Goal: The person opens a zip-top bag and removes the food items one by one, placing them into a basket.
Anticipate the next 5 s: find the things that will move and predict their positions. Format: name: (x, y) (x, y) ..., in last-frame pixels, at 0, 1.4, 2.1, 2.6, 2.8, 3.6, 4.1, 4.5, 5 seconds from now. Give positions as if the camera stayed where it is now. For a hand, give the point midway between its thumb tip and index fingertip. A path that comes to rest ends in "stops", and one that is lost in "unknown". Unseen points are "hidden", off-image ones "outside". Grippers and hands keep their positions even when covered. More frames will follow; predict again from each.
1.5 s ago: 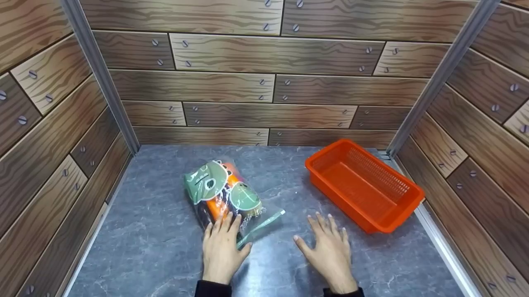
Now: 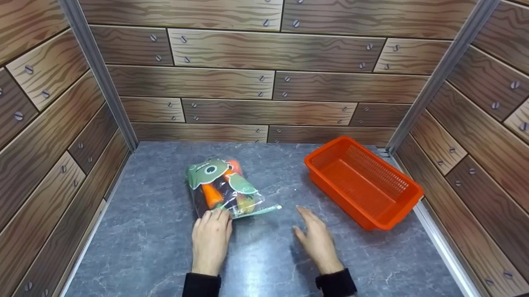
clear zip-top bag with green print: (223, 190) (252, 199) (277, 210) (278, 212) (278, 212) (277, 210) (278, 209) (280, 208) (283, 207)
yellow-pink peach: (245, 202) (266, 200) (285, 214) (284, 215) (284, 215) (286, 215) (289, 214) (294, 213) (300, 212)
left hand: (239, 221) (242, 203) (271, 185) (302, 180) (308, 179) (289, 182) (270, 181) (257, 179) (247, 178)
right hand: (302, 219) (305, 193) (312, 181) (310, 181) (310, 182) (317, 183) (323, 183) (333, 180) (344, 180)

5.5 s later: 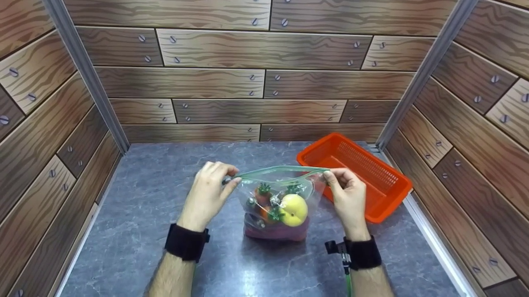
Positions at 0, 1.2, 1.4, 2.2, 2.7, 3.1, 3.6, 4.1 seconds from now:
clear zip-top bag with green print: (277, 205) (248, 200) (233, 195) (218, 191) (220, 194) (227, 200) (229, 209) (233, 226)
orange plastic basket: (355, 177) (355, 177) (354, 177) (350, 189) (348, 195) stops
yellow-pink peach: (293, 210) (256, 209) (240, 203) (229, 199) (232, 205) (239, 208) (243, 213) (254, 212)
left hand: (248, 180) (225, 158) (209, 153) (200, 158) (208, 166) (221, 173) (231, 183) (233, 183)
right hand: (331, 176) (350, 198) (354, 200) (327, 209) (317, 195) (284, 192) (277, 194) (283, 191)

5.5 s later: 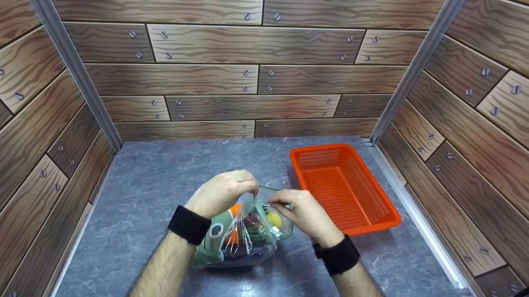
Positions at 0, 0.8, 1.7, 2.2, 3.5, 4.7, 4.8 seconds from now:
clear zip-top bag with green print: (241, 231) (236, 231) (232, 231) (231, 231) (232, 231) (227, 227) (225, 224)
orange carrot with green top: hidden hidden hidden hidden (244, 218) (277, 188) (281, 184)
yellow-pink peach: (272, 219) (272, 219) (272, 219) (272, 219) hidden (255, 205) (250, 204)
left hand: (259, 196) (257, 196) (253, 193) (252, 193) (251, 193) (249, 185) (246, 181)
right hand: (278, 207) (270, 207) (265, 203) (264, 216) (273, 210) (311, 186) (317, 184)

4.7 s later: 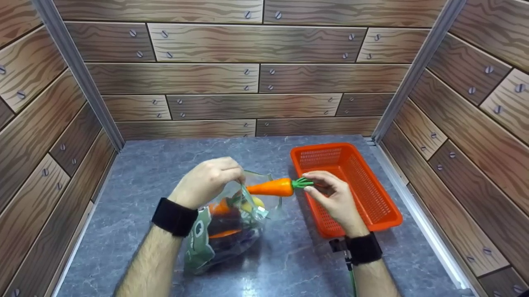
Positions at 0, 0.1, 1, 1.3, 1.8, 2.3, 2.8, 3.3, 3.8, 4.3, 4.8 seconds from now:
orange carrot with green top: (278, 187) (282, 184) (318, 165) (321, 173) (319, 183) (316, 188) (312, 194) (308, 201) (324, 190) stops
yellow-pink peach: (255, 205) (250, 203) (243, 197) stops
left hand: (250, 184) (246, 180) (231, 176) (231, 176) (230, 176) (232, 177) (233, 177) stops
right hand: (311, 186) (317, 183) (351, 174) (350, 178) (346, 186) (341, 194) (332, 208) (330, 208) (321, 188) (296, 178) (274, 181)

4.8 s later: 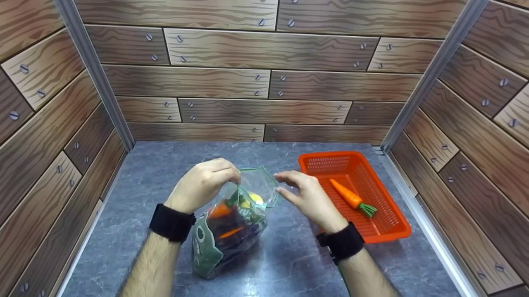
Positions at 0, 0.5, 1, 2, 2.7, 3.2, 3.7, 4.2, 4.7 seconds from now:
clear zip-top bag with green print: (231, 224) (231, 225) (232, 227) (233, 233) (231, 234) (228, 235) (228, 234) (225, 231) (227, 230)
yellow-pink peach: (254, 201) (254, 201) (254, 201) (257, 205) (255, 207) (253, 208) (252, 205) (255, 198) (264, 192)
left hand: (246, 183) (247, 184) (247, 186) (255, 198) (250, 198) (250, 200) (246, 196) (247, 193) (248, 192)
right hand: (282, 186) (266, 196) (263, 204) (273, 212) (274, 212) (269, 215) (258, 208) (261, 199) (271, 191)

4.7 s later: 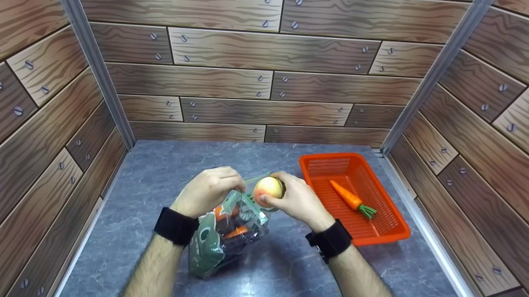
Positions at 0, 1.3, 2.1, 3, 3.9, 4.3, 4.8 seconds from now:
yellow-pink peach: (268, 191) (308, 181) (333, 196) (340, 219) (331, 226) stops
right hand: (273, 191) (313, 179) (337, 194) (344, 216) (334, 225) (338, 222) (337, 214)

